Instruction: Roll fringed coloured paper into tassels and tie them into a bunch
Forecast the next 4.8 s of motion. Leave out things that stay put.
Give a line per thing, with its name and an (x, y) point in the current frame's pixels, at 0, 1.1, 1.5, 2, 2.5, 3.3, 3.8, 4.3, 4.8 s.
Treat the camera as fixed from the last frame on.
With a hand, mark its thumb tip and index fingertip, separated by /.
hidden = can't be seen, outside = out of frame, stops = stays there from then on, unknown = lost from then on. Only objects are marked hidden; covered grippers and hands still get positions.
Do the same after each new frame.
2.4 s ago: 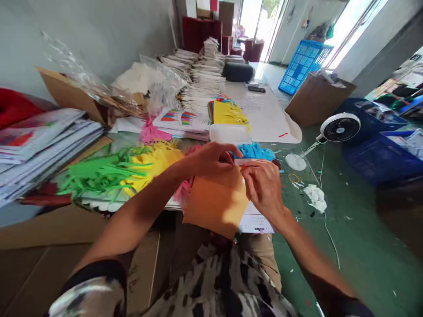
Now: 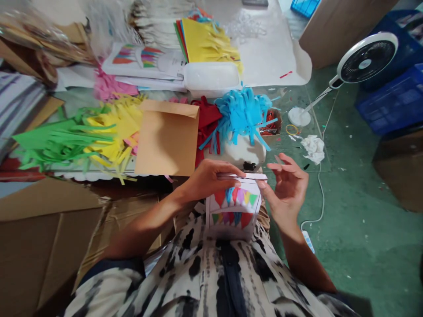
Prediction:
white printed tassel packets: (233, 206) (234, 201) (233, 200) (233, 200) (233, 201) (237, 182) (236, 189) (121, 39) (146, 50)
left hand: (241, 184)/(244, 178) (243, 185)/(249, 178) (242, 184)/(249, 178) (248, 189)/(249, 178) (241, 184)/(243, 183) (222, 185)/(230, 154) (217, 199)/(229, 176) (99, 92)/(68, 31) (141, 64)/(152, 53)
right hand: (260, 182)/(280, 168) (250, 180)/(252, 180) (249, 177)/(252, 178) (249, 180)/(260, 165) (253, 185)/(247, 180) (252, 189)/(253, 177) (253, 189)/(255, 179) (253, 161)/(255, 148) (248, 159)/(246, 154)

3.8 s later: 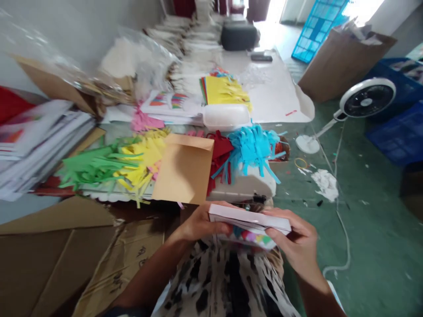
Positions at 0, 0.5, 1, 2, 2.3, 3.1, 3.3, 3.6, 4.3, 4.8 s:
tan paper envelope: (184, 169) (184, 169) (184, 169) (184, 169) (184, 169) (182, 176) (187, 178) (190, 178) (188, 191) (224, 189)
white printed tassel packets: (249, 225) (173, 110) (178, 99) (169, 96) stops
left hand: (230, 235)/(241, 210) (148, 142)/(141, 110) (172, 108)/(182, 100) (151, 172)/(158, 167) (161, 176)/(166, 173) (180, 141)/(182, 131) (202, 143)/(204, 138) (199, 146)/(204, 144) (213, 148)/(215, 157) (238, 152)/(235, 161)
right hand: (265, 227)/(266, 216) (264, 194)/(266, 181) (259, 191)/(256, 185) unknown

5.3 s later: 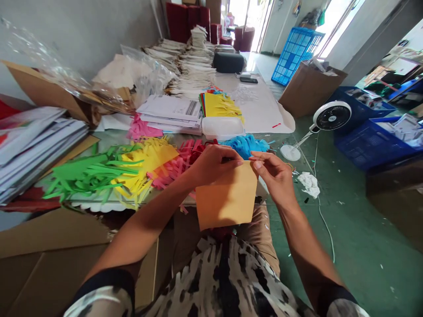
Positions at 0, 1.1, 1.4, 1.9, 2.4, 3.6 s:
tan paper envelope: (226, 195) (223, 192) (224, 197) (224, 186) (177, 131) (195, 116)
left hand: (242, 162)/(242, 167) (241, 166)/(241, 171) (241, 166)/(241, 171) (216, 155)/(214, 138) (160, 110)/(159, 110) (213, 155)/(218, 156)
right hand: (253, 163)/(250, 158) (251, 171)/(248, 172) (253, 169)/(251, 167) (248, 166)/(252, 175) (231, 163)/(227, 160) (312, 248)/(297, 270)

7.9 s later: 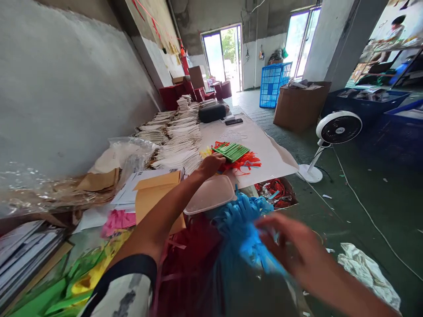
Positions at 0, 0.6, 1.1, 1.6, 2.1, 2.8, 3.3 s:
green fringed paper sheets: (232, 151) (240, 142) (232, 149) (223, 157) stops
orange fringed paper stack: (246, 161) (229, 153) (209, 140) (178, 120) (244, 189) outside outside
left hand: (222, 164)/(224, 167) (219, 151)/(221, 151) unknown

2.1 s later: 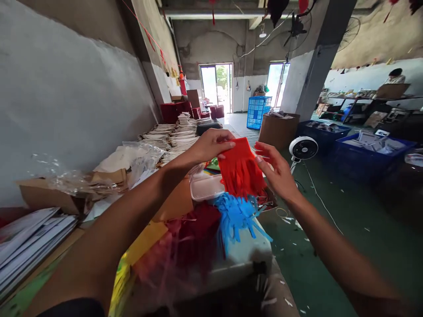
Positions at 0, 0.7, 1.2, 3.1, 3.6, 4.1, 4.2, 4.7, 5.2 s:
orange fringed paper stack: (241, 168) (275, 242) (288, 302) (260, 187) stops
single orange fringed sheet: hidden hidden hidden (393, 215) (330, 255) (300, 275) (293, 275) (269, 259) (252, 254)
left hand: (236, 144)/(236, 145) (284, 227)/(267, 193) (288, 259)/(291, 236) (272, 202)/(276, 191) (325, 228)/(311, 225) (300, 248)/(286, 233) (297, 242)/(282, 231) (251, 249)/(246, 225) (268, 274)/(274, 264)
right hand: (256, 159)/(254, 149) (286, 254)/(274, 245) (302, 255)/(310, 261) (422, 216)/(414, 216) (339, 236)/(340, 246) (315, 252)/(289, 237) (304, 251)/(293, 257) (275, 243)/(274, 237) (276, 261)/(270, 239)

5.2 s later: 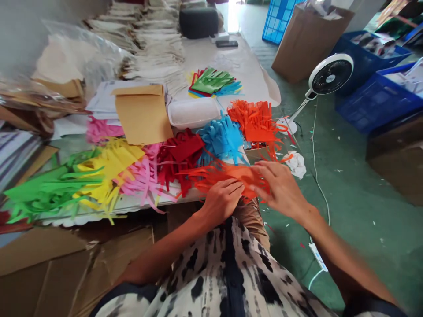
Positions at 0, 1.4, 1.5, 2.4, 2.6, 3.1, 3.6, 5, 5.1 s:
single orange fringed sheet: (228, 180) (242, 178) (243, 178) (235, 177) (242, 176) (241, 176) (239, 176) (243, 177) (243, 177)
left hand: (240, 194)/(247, 188) (233, 178)/(237, 169) (237, 185)/(246, 181) (214, 187)/(213, 188) (244, 191)/(246, 182) (231, 181)/(231, 182) (227, 175)/(224, 180) (238, 182)/(239, 181) (238, 181)/(239, 179)
right hand: (250, 187)/(249, 169) (251, 178)/(255, 181) (252, 178)/(256, 181) (257, 191)/(250, 185) (255, 187)/(250, 184) (254, 182)/(255, 184) (250, 174)/(258, 180) (249, 183)/(245, 181) (249, 180)/(246, 181)

